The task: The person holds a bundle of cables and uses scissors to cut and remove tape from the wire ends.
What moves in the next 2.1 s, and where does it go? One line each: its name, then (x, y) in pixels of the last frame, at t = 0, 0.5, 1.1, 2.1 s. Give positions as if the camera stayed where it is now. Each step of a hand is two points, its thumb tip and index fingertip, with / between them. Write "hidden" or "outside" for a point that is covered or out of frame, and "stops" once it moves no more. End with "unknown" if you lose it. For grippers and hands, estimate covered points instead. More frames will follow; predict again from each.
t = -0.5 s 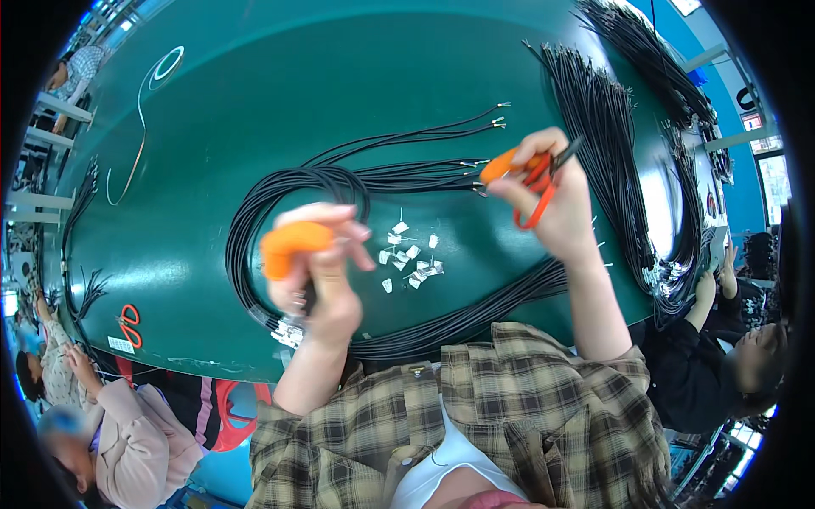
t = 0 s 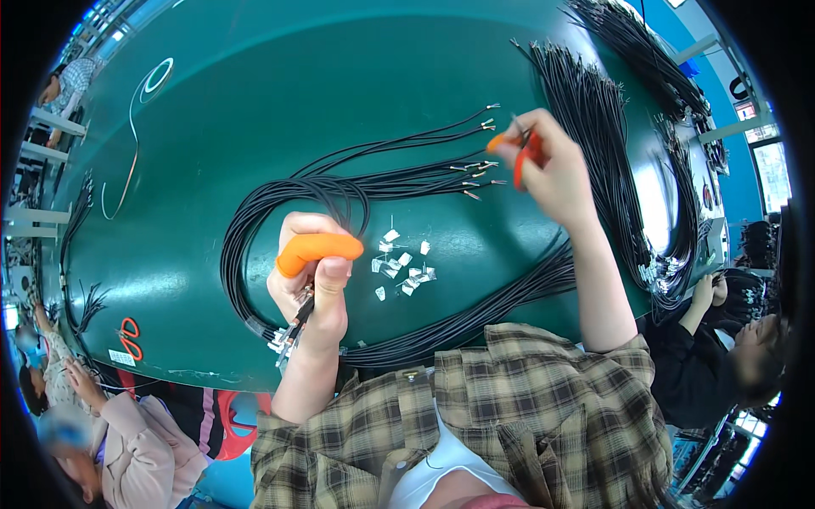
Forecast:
orange-handled scissors: (526, 149) (481, 163) (387, 225) (465, 212)
small bundle of black cables with metal terminals: (304, 309) (282, 311) (303, 267) (317, 295)
left hand: (333, 263)/(340, 239) (303, 275)/(303, 205) (221, 304)/(282, 198) (350, 235)/(347, 225)
right hand: (499, 150)/(510, 135) (463, 164)/(470, 151) (372, 230)/(359, 216) (415, 212)/(431, 184)

